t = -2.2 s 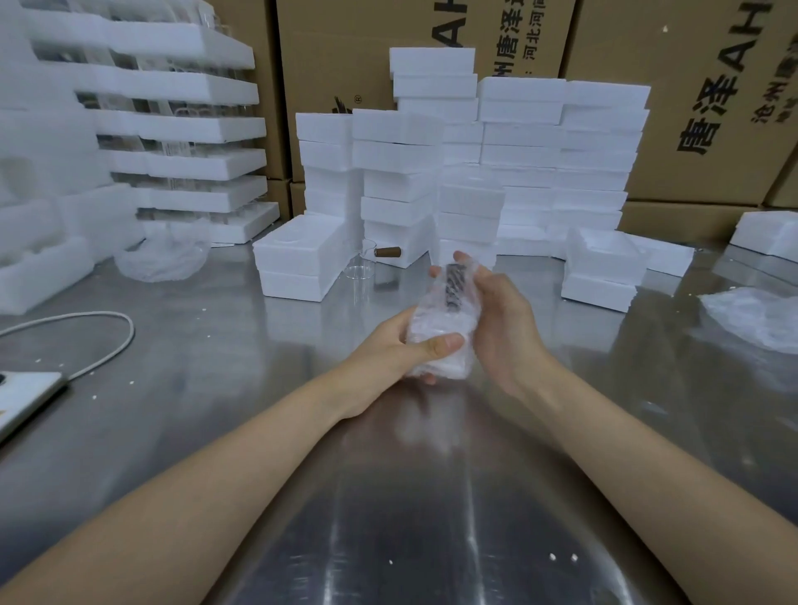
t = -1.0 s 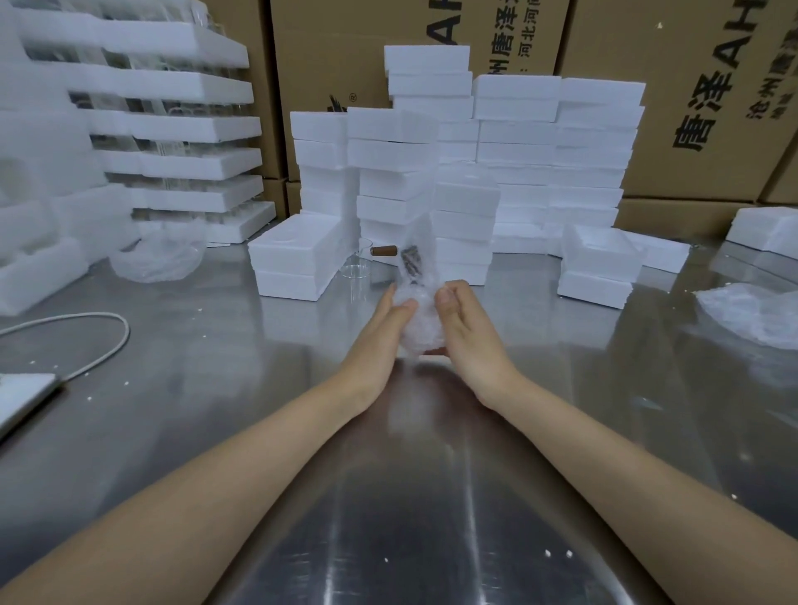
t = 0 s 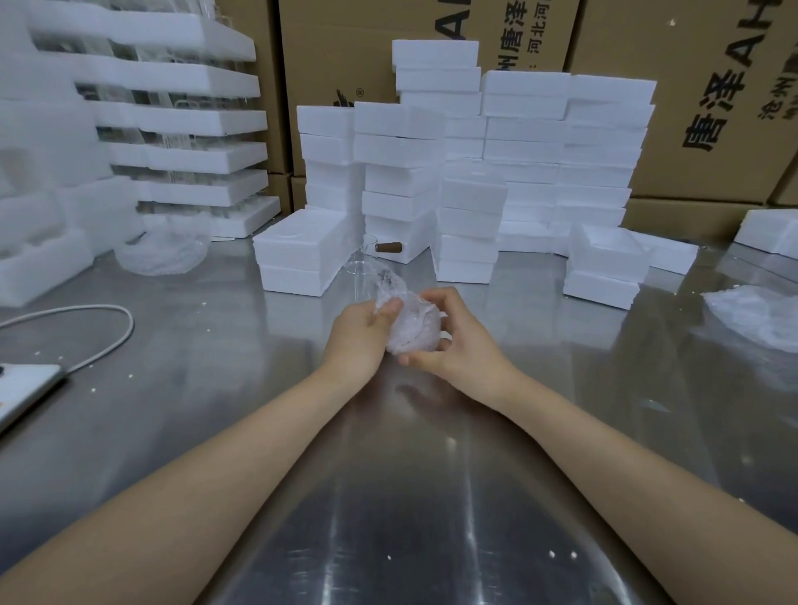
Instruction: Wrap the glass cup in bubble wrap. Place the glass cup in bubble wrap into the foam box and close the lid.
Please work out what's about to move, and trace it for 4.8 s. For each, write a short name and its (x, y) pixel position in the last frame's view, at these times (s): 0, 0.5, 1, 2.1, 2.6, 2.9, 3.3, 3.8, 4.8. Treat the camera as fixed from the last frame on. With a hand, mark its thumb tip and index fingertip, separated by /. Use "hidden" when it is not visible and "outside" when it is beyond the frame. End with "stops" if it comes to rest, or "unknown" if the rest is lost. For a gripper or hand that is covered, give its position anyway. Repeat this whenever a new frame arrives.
bubble-wrapped glass cup with dark handle: (409, 319) (409, 318) (406, 312) (423, 299) (422, 318) (424, 325) (430, 322) (436, 320) (394, 266)
white foam box base: (610, 252) (610, 252) (610, 252) (610, 252) (610, 252) (610, 252) (610, 252) (586, 244) (409, 350)
left hand: (394, 296)/(405, 325) (390, 301)/(372, 289) (393, 317)/(400, 307) (424, 296)/(383, 267) (401, 305)/(401, 313) (396, 308)/(385, 329) (452, 346)/(434, 320) (449, 355)/(416, 348) (408, 292)/(383, 296)
right hand: (397, 354)/(412, 302) (401, 350)/(399, 289) (382, 361)/(409, 276) (448, 286)/(421, 274) (417, 318)/(422, 295) (428, 310)/(421, 307) (598, 273)/(635, 243) (577, 258)/(601, 255) (450, 393)/(441, 299)

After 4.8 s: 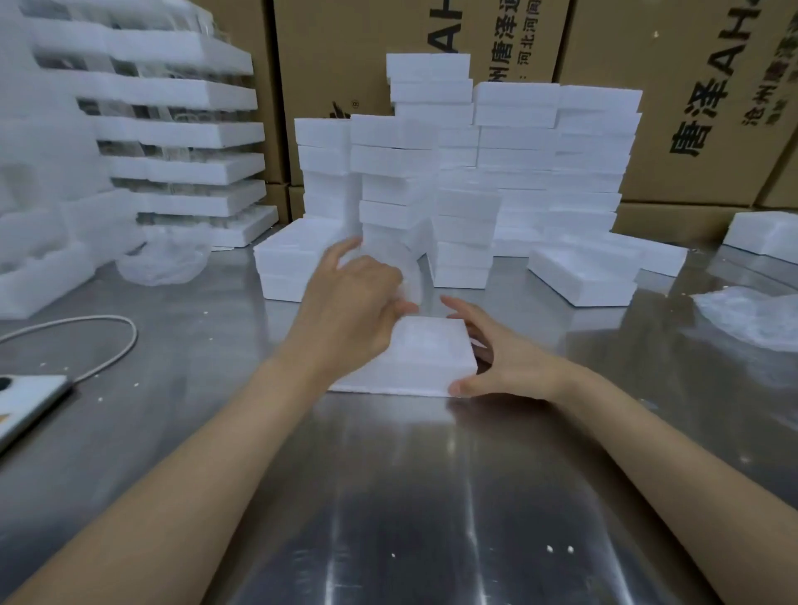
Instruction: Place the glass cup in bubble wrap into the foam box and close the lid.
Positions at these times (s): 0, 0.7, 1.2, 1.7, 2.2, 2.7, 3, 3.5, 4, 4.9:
bubble-wrapped glass cup with dark handle: (393, 274) (430, 314) (435, 314) (435, 314) (435, 314) (435, 314) (435, 314) (435, 314) hidden hidden
white foam box base: (409, 355) (398, 362) (413, 342) (425, 344) stops
white foam box lid: (581, 276) (581, 276) (581, 276) (565, 271) (588, 248) (472, 231) (435, 272) (430, 279) (421, 298) (426, 305)
left hand: (407, 299)/(383, 303) (450, 327)/(437, 311) (355, 288)/(366, 292) (372, 295)/(380, 303) (370, 296)/(378, 310) (348, 253)/(349, 237) (351, 273)/(350, 246) (363, 267)/(379, 261) (369, 287)/(374, 273) (394, 344)/(380, 270)
right hand: (449, 396)/(438, 305) (445, 393)/(444, 294) (616, 290)/(648, 276) (576, 266)/(614, 261) (581, 278)/(604, 286) (479, 302)/(510, 280) (484, 303)/(475, 277) (505, 307)/(485, 310) (491, 324)/(473, 293) (463, 342)/(486, 286)

